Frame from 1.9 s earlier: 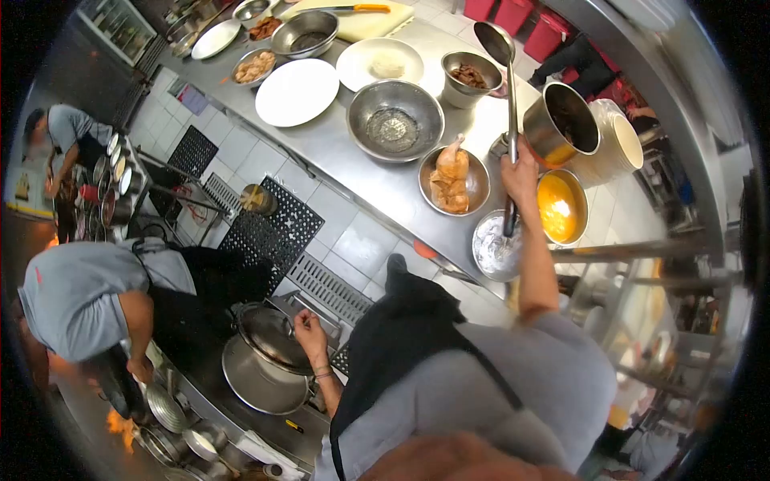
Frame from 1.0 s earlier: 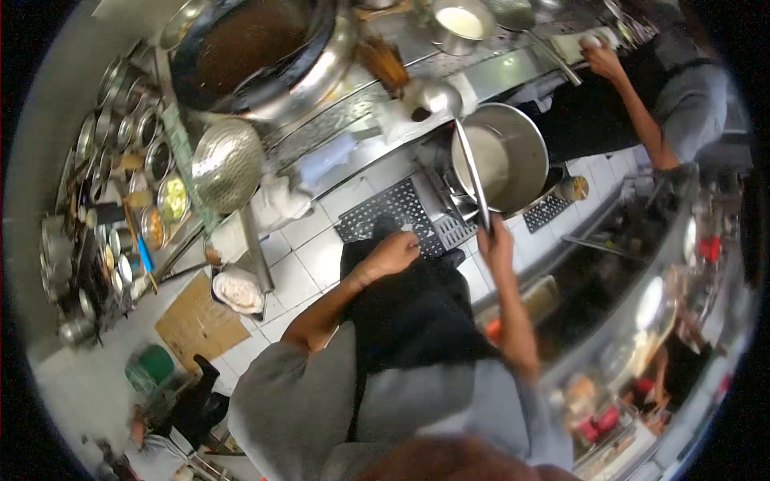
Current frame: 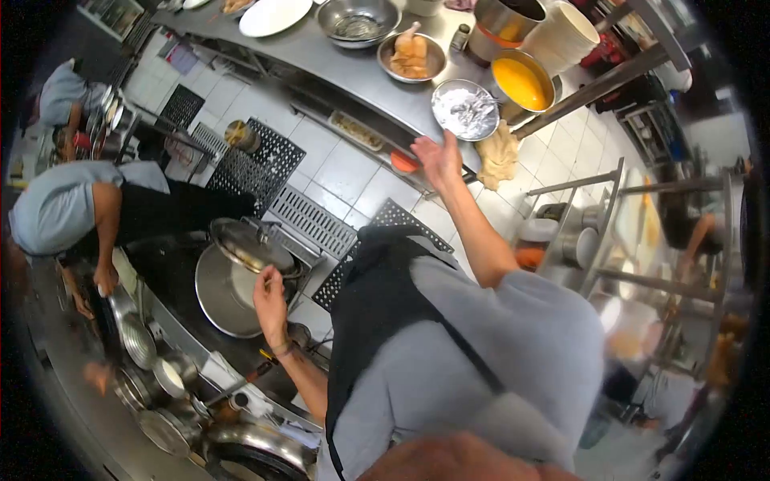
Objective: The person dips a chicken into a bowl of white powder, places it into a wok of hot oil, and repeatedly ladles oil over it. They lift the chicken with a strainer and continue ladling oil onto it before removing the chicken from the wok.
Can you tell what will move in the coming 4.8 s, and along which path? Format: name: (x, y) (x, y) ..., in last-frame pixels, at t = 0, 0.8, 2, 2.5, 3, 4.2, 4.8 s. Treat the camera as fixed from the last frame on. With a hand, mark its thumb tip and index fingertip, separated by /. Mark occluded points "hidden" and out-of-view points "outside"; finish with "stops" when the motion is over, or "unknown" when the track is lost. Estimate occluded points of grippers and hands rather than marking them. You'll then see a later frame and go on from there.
steel bowl of white powder: (466, 109) (307, 244) outside outside outside outside outside
metal tongs: hidden hidden (309, 348) outside outside outside outside
left hand: (275, 276)/(274, 270) (295, 289)/(294, 285) outside outside outside outside outside
right hand: (447, 131)/(433, 134) (319, 224)/(322, 225) (301, 338)/(300, 334) outside outside outside outside

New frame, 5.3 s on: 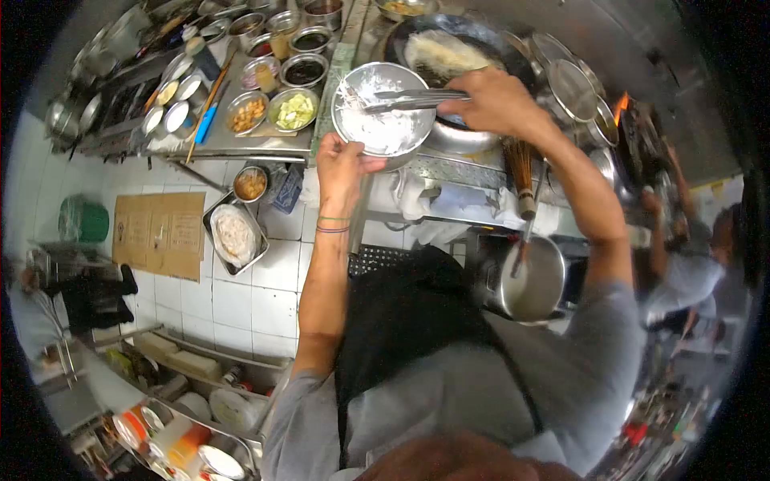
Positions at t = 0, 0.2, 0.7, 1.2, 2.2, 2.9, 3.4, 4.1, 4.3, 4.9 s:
steel bowl of white powder: (383, 109) (402, 103) (389, 134) (351, 151) (423, 176) (499, 308) (518, 398) (515, 470) outside outside
metal tongs: (415, 100) (428, 97) (517, 56) (463, 59) (483, 71) (570, 338) (561, 434) outside outside (504, 453)
flour-coated food piece: (359, 101) (378, 88) (504, 71) (491, 73) (461, 78) hidden hidden hidden hidden hidden
left hand: (361, 143)/(355, 140) (379, 134)/(371, 130) (371, 160)/(362, 158) (345, 166)/(336, 164) (390, 203)/(380, 193) (458, 303)/(455, 289) (503, 375)/(504, 368) (518, 451)/(519, 448) (500, 479)/(500, 475) (525, 429)/(519, 427)
right hand: (446, 108)/(454, 94) (457, 109)/(468, 94) (526, 60)/(536, 56) (493, 76)/(512, 56) (501, 76)/(502, 70) (562, 359)/(549, 354) (543, 445)/(531, 442) outside outside outside

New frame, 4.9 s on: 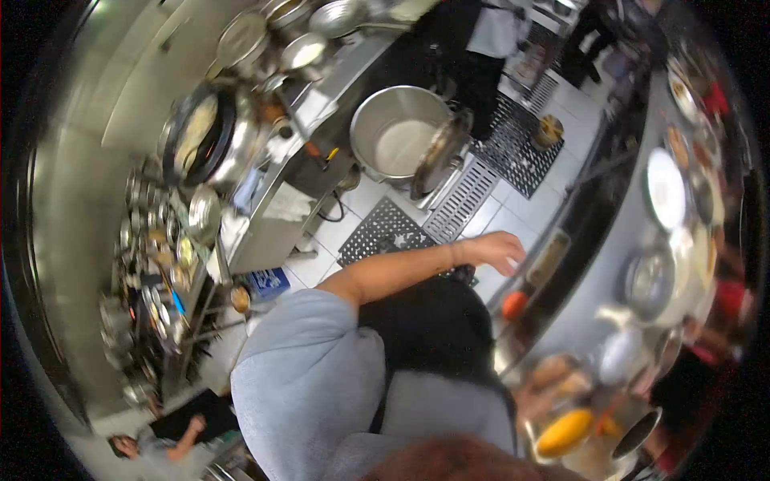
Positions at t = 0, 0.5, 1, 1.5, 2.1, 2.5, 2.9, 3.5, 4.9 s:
metal tongs: (492, 313) (425, 189) (318, 110) (221, 37) (240, 69) (257, 100) (276, 130) (367, 183) hidden
fine mesh strainer with wire handle: (242, 38) (240, 39) (199, 52) (197, 126) (194, 140) (194, 140) hidden hidden (177, 109)
left hand: (522, 255)/(522, 256) (247, 74)/(264, 73) (168, 162)/(174, 160) (177, 192)/(181, 197) (196, 314)/(201, 321) (218, 313)/(223, 315) (307, 317)/(313, 317) (324, 315)/(326, 317) (170, 381)/(162, 378)
right hand: (536, 374)/(558, 368) (391, 220)/(403, 202) (304, 150)/(309, 143) (233, 40)/(238, 35) (240, 23)/(243, 20) (235, 29)/(235, 22) (280, 142)/(288, 131) (376, 187)/(379, 181) (205, 134)/(208, 129)

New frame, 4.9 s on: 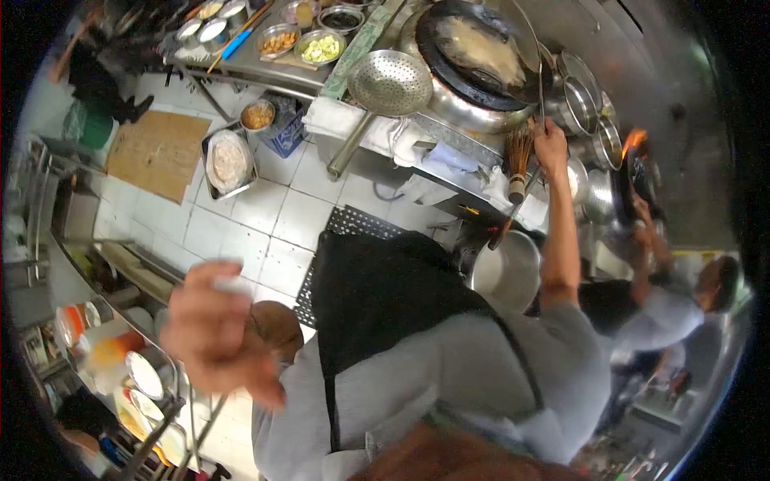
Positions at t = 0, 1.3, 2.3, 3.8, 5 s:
fine mesh strainer with wire handle: (522, 34) (525, 69) (531, 39) (526, 42) (509, 30)
left hand: (288, 391)/(265, 367) outside (499, 456)/outside (471, 433)/(464, 476) (341, 215)/(348, 226)
right hand: (536, 125)/(535, 121) (533, 115)/(532, 114) (557, 142)/(550, 135) (536, 128)/(537, 116) (540, 123)/(535, 119)

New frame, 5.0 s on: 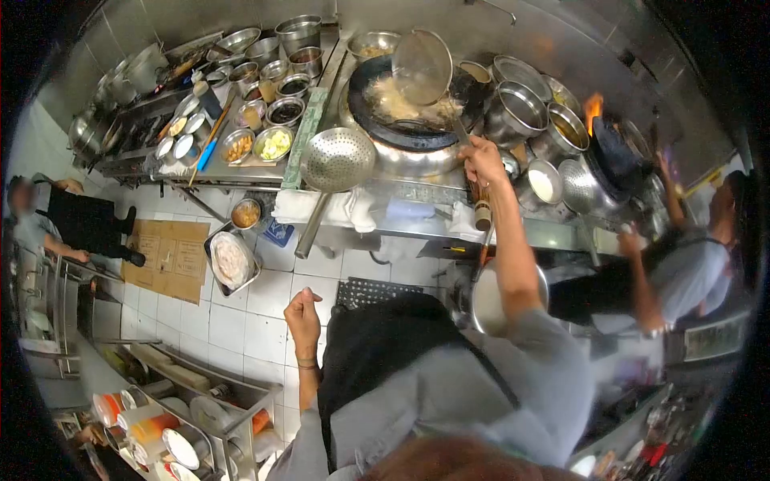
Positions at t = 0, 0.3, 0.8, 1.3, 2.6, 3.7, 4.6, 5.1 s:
steel mixing bowl: hidden hidden hidden hidden hidden outside (479, 262) (378, 224)
half chicken: hidden hidden hidden hidden hidden outside (478, 264) (377, 230)
fine mesh strainer with wire handle: (422, 67) (479, 63) (466, 82) (469, 89) (531, 87) (529, 97) stops
left hand: (307, 290)/(318, 298) (318, 330)/(319, 338) (336, 362)/(336, 368) (338, 363)/(339, 366) (306, 320)/(303, 322) (395, 245)/(391, 246) (447, 206)/(448, 216) (349, 237)/(347, 241)
right hand: (466, 147)/(461, 145) (483, 144)/(481, 137) (487, 146)/(484, 145) (487, 140)/(484, 139) (517, 127)/(514, 128) outside (497, 278)/(491, 272) (414, 207)/(403, 195)

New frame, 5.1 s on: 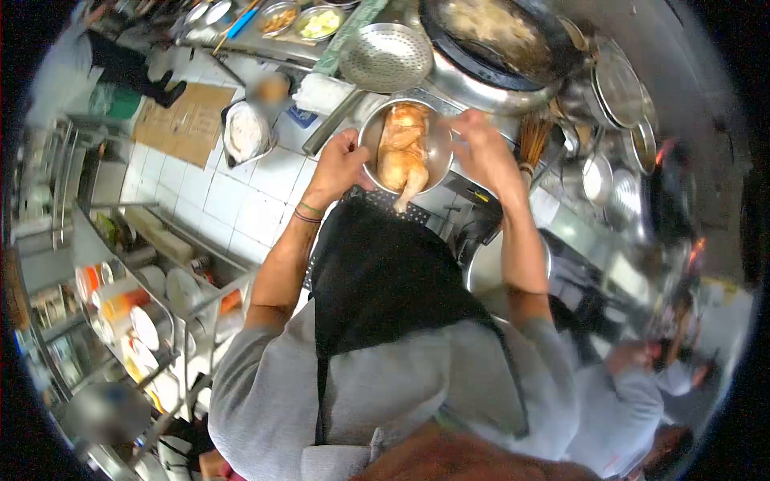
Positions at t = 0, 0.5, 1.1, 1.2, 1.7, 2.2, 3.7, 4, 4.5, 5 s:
steel mixing bowl: (407, 147) (408, 101) (399, 46) (386, 56) (345, 77) (318, 115) (415, 134) (455, 163) (463, 430) hidden
half chicken: (403, 150) (407, 107) outside outside (465, 19) (476, 28) hidden hidden hidden hidden
fine mesh strainer with wire handle: (618, 87) (618, 87) (618, 87) (618, 87) (618, 87) (618, 87) (518, 39) (508, 30) (492, 16) (492, 16)
left hand: (367, 150)/(364, 154) (366, 109)/(372, 106) (369, 55)/(374, 55) (355, 67)/(358, 67) (308, 98)/(312, 97) (281, 141)/(282, 143) (373, 141)/(370, 143) (413, 169)/(417, 158) (487, 266)/(481, 265) (474, 271)/(468, 269)
right hand: (456, 145)/(448, 126) (431, 91)/(426, 84) outside outside (494, 21)/(483, 13) (591, 146)/(583, 147) (554, 113)/(558, 107) (527, 177)/(538, 171) (442, 428)/(440, 421) (464, 404)/(463, 400)

